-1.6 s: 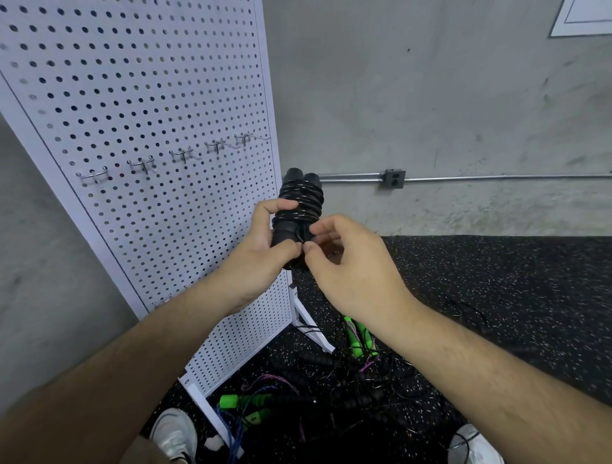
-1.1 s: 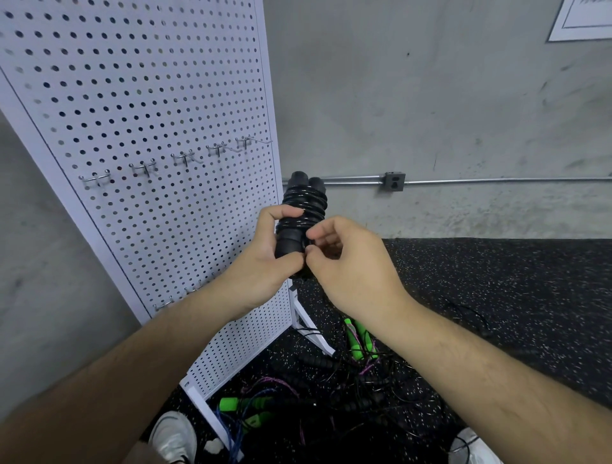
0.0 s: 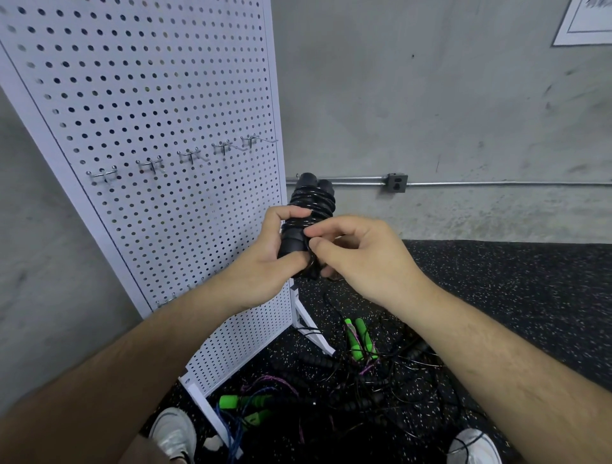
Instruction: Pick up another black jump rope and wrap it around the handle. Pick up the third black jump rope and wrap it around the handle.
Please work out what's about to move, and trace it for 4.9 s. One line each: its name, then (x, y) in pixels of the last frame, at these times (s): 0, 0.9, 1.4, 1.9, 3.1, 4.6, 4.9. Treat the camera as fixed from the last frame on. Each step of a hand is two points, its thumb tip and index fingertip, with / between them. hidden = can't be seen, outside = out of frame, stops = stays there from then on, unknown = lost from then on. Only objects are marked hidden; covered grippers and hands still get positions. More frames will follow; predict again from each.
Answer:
black jump rope: (308, 215) (306, 210) (310, 211) (311, 213) (322, 284) (269, 327) (276, 379)
left hand: (308, 257)/(310, 215) (310, 253)/(311, 212) (305, 252)/(310, 209) (308, 260)/(313, 219) (345, 313)/(343, 272) (267, 329)/(262, 304) (277, 388)/(267, 368)
right hand: (315, 241)/(306, 235) (317, 251)/(314, 243) (317, 252)/(309, 227) (314, 248)/(309, 234) (318, 244)/(308, 240) (278, 332)/(275, 309) (283, 386)/(284, 366)

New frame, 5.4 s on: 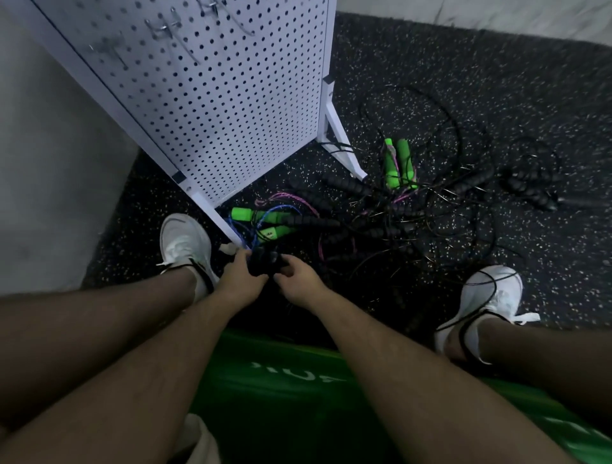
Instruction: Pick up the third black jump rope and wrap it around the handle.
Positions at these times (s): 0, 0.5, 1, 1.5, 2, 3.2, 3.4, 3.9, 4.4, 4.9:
black jump rope: hidden hidden (392, 257) (392, 248) (445, 158) outside outside outside outside outside
left hand: (268, 274)/(254, 254) (325, 246)/(320, 236) (389, 262)/(383, 246) (382, 253)/(389, 232) (426, 145)/(427, 153) outside outside unknown
right hand: (274, 276)/(280, 258) (333, 247)/(331, 235) (401, 270)/(399, 253) (403, 248)/(404, 250) (460, 130)/(460, 145) unknown

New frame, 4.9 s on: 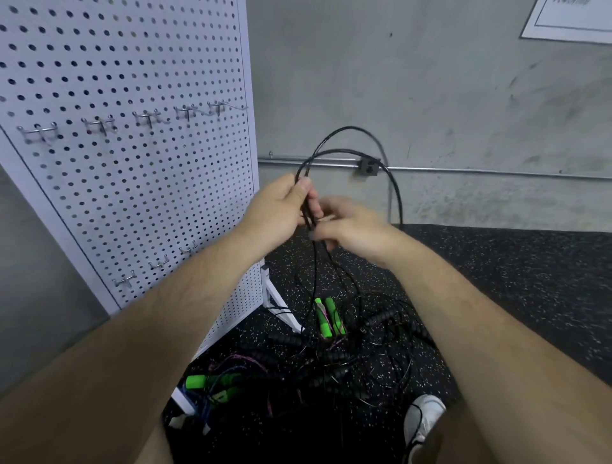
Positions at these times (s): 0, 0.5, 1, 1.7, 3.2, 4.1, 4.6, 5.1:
black jump rope: (311, 215) (315, 219) (293, 228) (296, 262) (301, 286) (303, 295) (281, 300) (286, 312)
left hand: (304, 177)/(315, 194) (316, 215)/(328, 224) (288, 177)/(300, 188) (303, 238)/(313, 240) (276, 184)/(287, 191) (291, 204)/(298, 212) (292, 244)/(295, 253) (283, 210)/(291, 219)
right hand: (308, 235)/(304, 223) (310, 182)/(313, 200) (290, 262)/(285, 251) (290, 189)/(301, 206) (298, 257)/(301, 263) (299, 270)/(301, 273) (294, 206)/(293, 215) (289, 266)/(289, 267)

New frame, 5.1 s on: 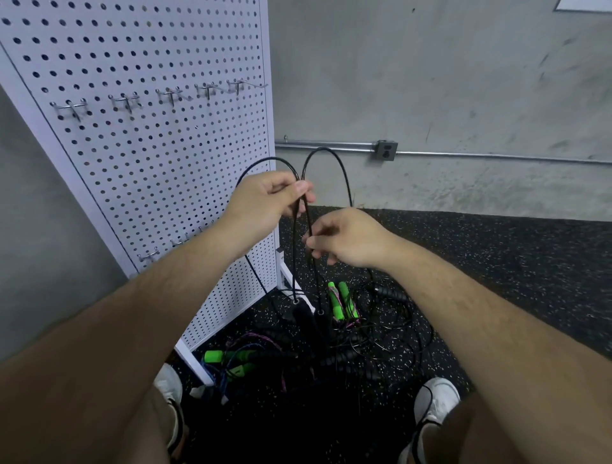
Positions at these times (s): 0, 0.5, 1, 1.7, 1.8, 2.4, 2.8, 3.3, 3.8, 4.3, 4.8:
black jump rope: (304, 287) (300, 286) (304, 291) (298, 280) (300, 281) (308, 281) (302, 227) (314, 214) (311, 209) (306, 202) (309, 179)
left hand: (303, 187)/(310, 196) (304, 198)/(310, 208) (292, 170)/(301, 175) (298, 235)/(305, 240) (302, 249)/(307, 240) (312, 252)/(323, 234) (295, 202)/(299, 185) (294, 209)/(289, 174) (291, 229)/(294, 190) (295, 222)/(308, 166) (316, 209)/(306, 137)
right hand: (307, 243)/(307, 245) (309, 202)/(305, 203) (296, 256)/(305, 252) (297, 214)/(307, 222) (298, 211)/(309, 221) (309, 188)/(313, 204) (280, 259)/(306, 195) (328, 240)/(337, 208) (308, 230)/(318, 183) (304, 219)/(325, 167) (207, 253)/(208, 233)

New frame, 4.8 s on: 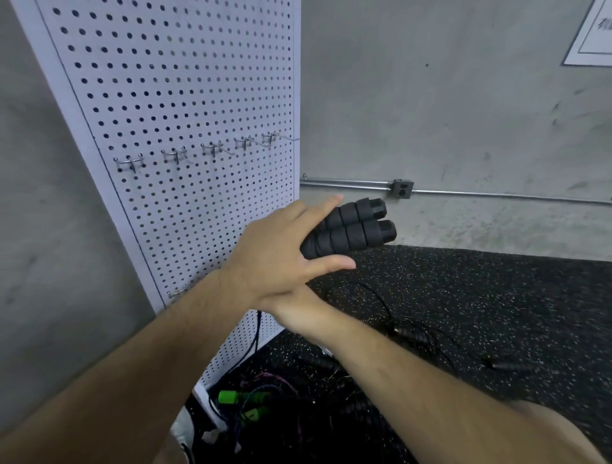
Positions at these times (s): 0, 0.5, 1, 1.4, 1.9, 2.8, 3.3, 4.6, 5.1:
black jump rope: (342, 230) (307, 243) (313, 254) (320, 257) (327, 287) (312, 253) (343, 286) (350, 296) (320, 252)
left hand: (351, 261)/(340, 191) (307, 270)/(312, 208) (311, 276)/(314, 221) (319, 282)/(317, 220) (327, 304)/(324, 269) (307, 268)/(301, 230) (341, 304)/(342, 258) (343, 320)/(341, 269) (313, 278)/(310, 233)
right hand: (241, 298)/(242, 277) (303, 271)/(308, 283) (338, 240)/(347, 266) (335, 255)/(346, 257) (363, 244)/(362, 247) (339, 272)/(346, 289) (360, 247)/(368, 254) (362, 248)/(360, 253) (323, 293)/(323, 314)

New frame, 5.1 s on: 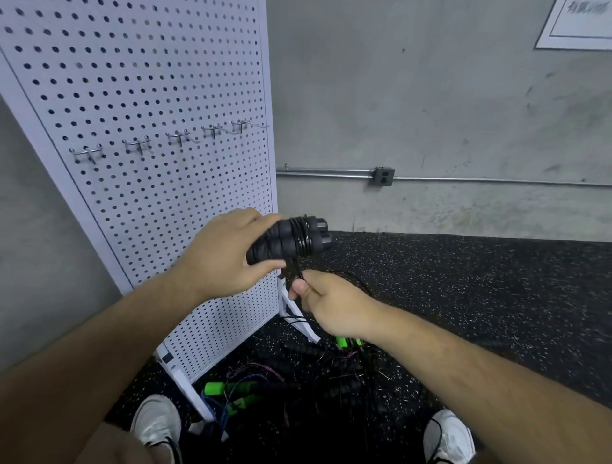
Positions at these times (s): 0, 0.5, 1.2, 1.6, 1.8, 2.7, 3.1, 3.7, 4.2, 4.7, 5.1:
black jump rope: (290, 239) (280, 256) (311, 241) (284, 232) (285, 242) (318, 274) (285, 231) (302, 272) (327, 262) (283, 240) (301, 280)
left hand: (283, 265)/(280, 220) (272, 278)/(274, 235) (299, 270)/(300, 219) (273, 256)/(272, 212) (274, 264)/(276, 221) (304, 306)/(312, 249) (280, 260)/(274, 223) (287, 290)/(295, 252) (307, 294)/(308, 237) (267, 262)/(269, 224) (275, 287)/(292, 267)
right hand: (293, 279)/(294, 300) (303, 262)/(307, 283) (321, 256)/(317, 271) (289, 270)/(296, 288) (296, 262)/(306, 283) (328, 256)/(326, 259) (278, 288)/(287, 310) (319, 235)/(326, 245) (322, 281)/(319, 291) (265, 301)/(288, 324) (309, 255)/(317, 260)

